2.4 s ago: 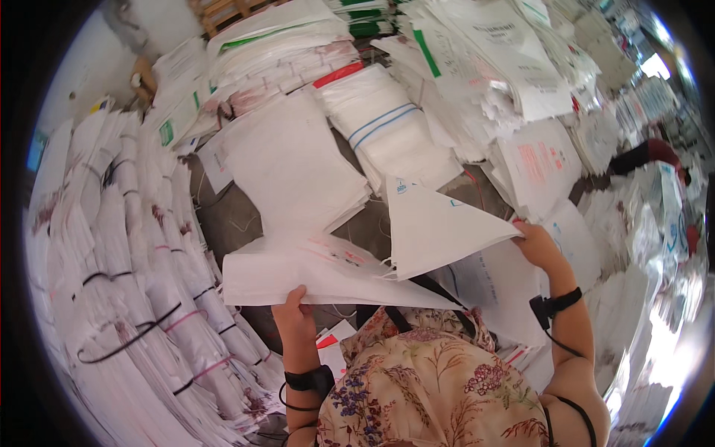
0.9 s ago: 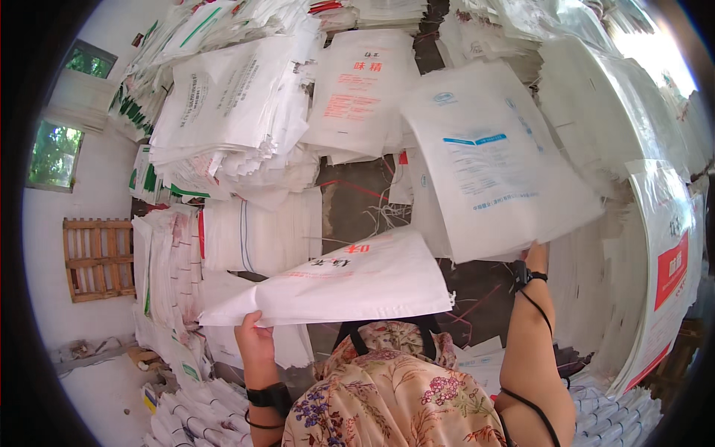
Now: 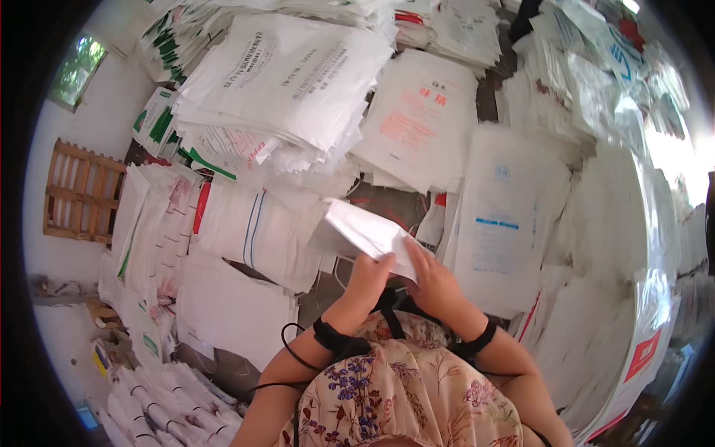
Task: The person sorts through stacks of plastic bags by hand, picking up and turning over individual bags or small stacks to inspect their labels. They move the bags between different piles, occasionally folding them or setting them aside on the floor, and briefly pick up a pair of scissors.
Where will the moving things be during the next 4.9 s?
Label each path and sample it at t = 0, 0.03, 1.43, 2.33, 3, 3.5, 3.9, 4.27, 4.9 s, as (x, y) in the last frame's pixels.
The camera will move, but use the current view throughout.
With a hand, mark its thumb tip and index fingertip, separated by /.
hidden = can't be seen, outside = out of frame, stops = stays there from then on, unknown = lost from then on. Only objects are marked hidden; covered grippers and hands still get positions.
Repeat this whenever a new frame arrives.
white woven bag with red lettering: (360, 235) (365, 233) (457, 106) (434, 134) hidden hidden hidden hidden hidden
left hand: (387, 258)/(387, 245) (396, 255)/(396, 243) (324, 293)/(322, 293) (387, 327)/(381, 327) (446, 360)/(441, 358) (437, 375)/(436, 371) (456, 387)/(455, 384) (426, 436)/(425, 436) outside
right hand: (413, 280)/(414, 243) (410, 275)/(409, 240) (506, 126)/(501, 105) (428, 214)/(427, 213) (399, 228)/(393, 226) (361, 254)/(356, 256) (319, 313)/(315, 315) (326, 442)/(326, 442) outside

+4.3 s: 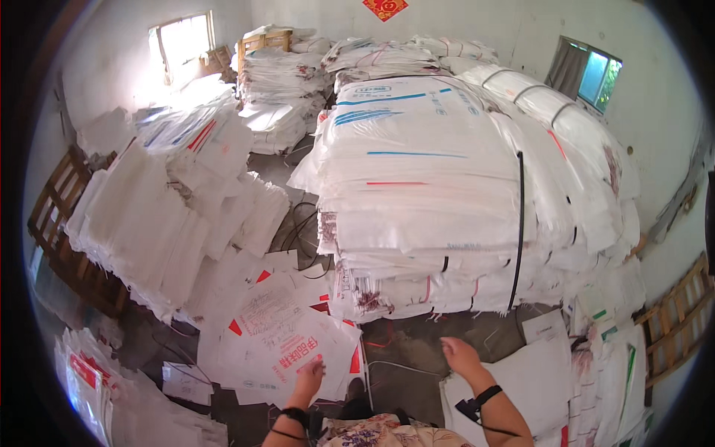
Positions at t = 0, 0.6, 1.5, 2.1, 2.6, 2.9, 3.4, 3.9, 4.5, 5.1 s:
white sugar sack with bold blue stripes: (397, 117) (397, 117) (407, 113) (410, 126) (406, 130) (402, 129) (420, 134) (419, 128) (420, 132) (424, 141)
left hand: (320, 371)/(321, 364) (359, 203)/(367, 187) (385, 199)/(382, 173) (374, 197)/(387, 181) (351, 199)/(355, 189) (353, 195)/(355, 188) (339, 187)/(332, 175) (355, 177)/(349, 172) (346, 179)/(332, 176) (365, 198)/(365, 179)
right hand: (445, 352)/(444, 344) (455, 197)/(447, 184) (475, 165)/(472, 163) (487, 196)/(481, 184) (480, 198)/(468, 178) (479, 180)/(476, 170) (508, 165)/(503, 168) (507, 158)/(501, 161) (510, 163)/(503, 165) (501, 162)/(500, 156)

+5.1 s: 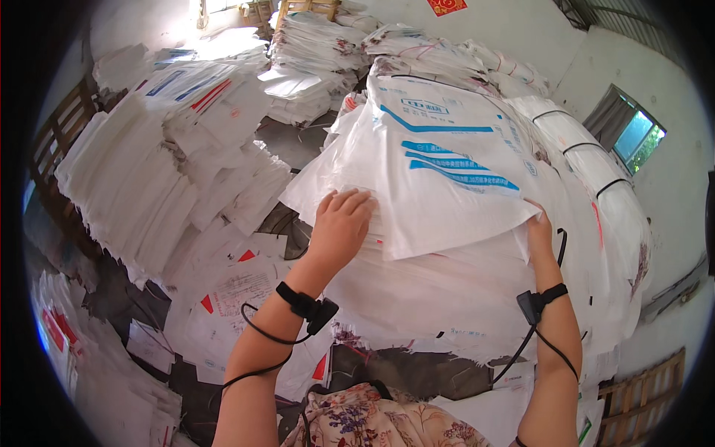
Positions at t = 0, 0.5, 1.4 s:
white sugar sack with bold blue stripes: (449, 163) (432, 155) (426, 149)
right hand: (527, 210)/(526, 202) (485, 199)/(481, 196) (464, 211)/(453, 198)

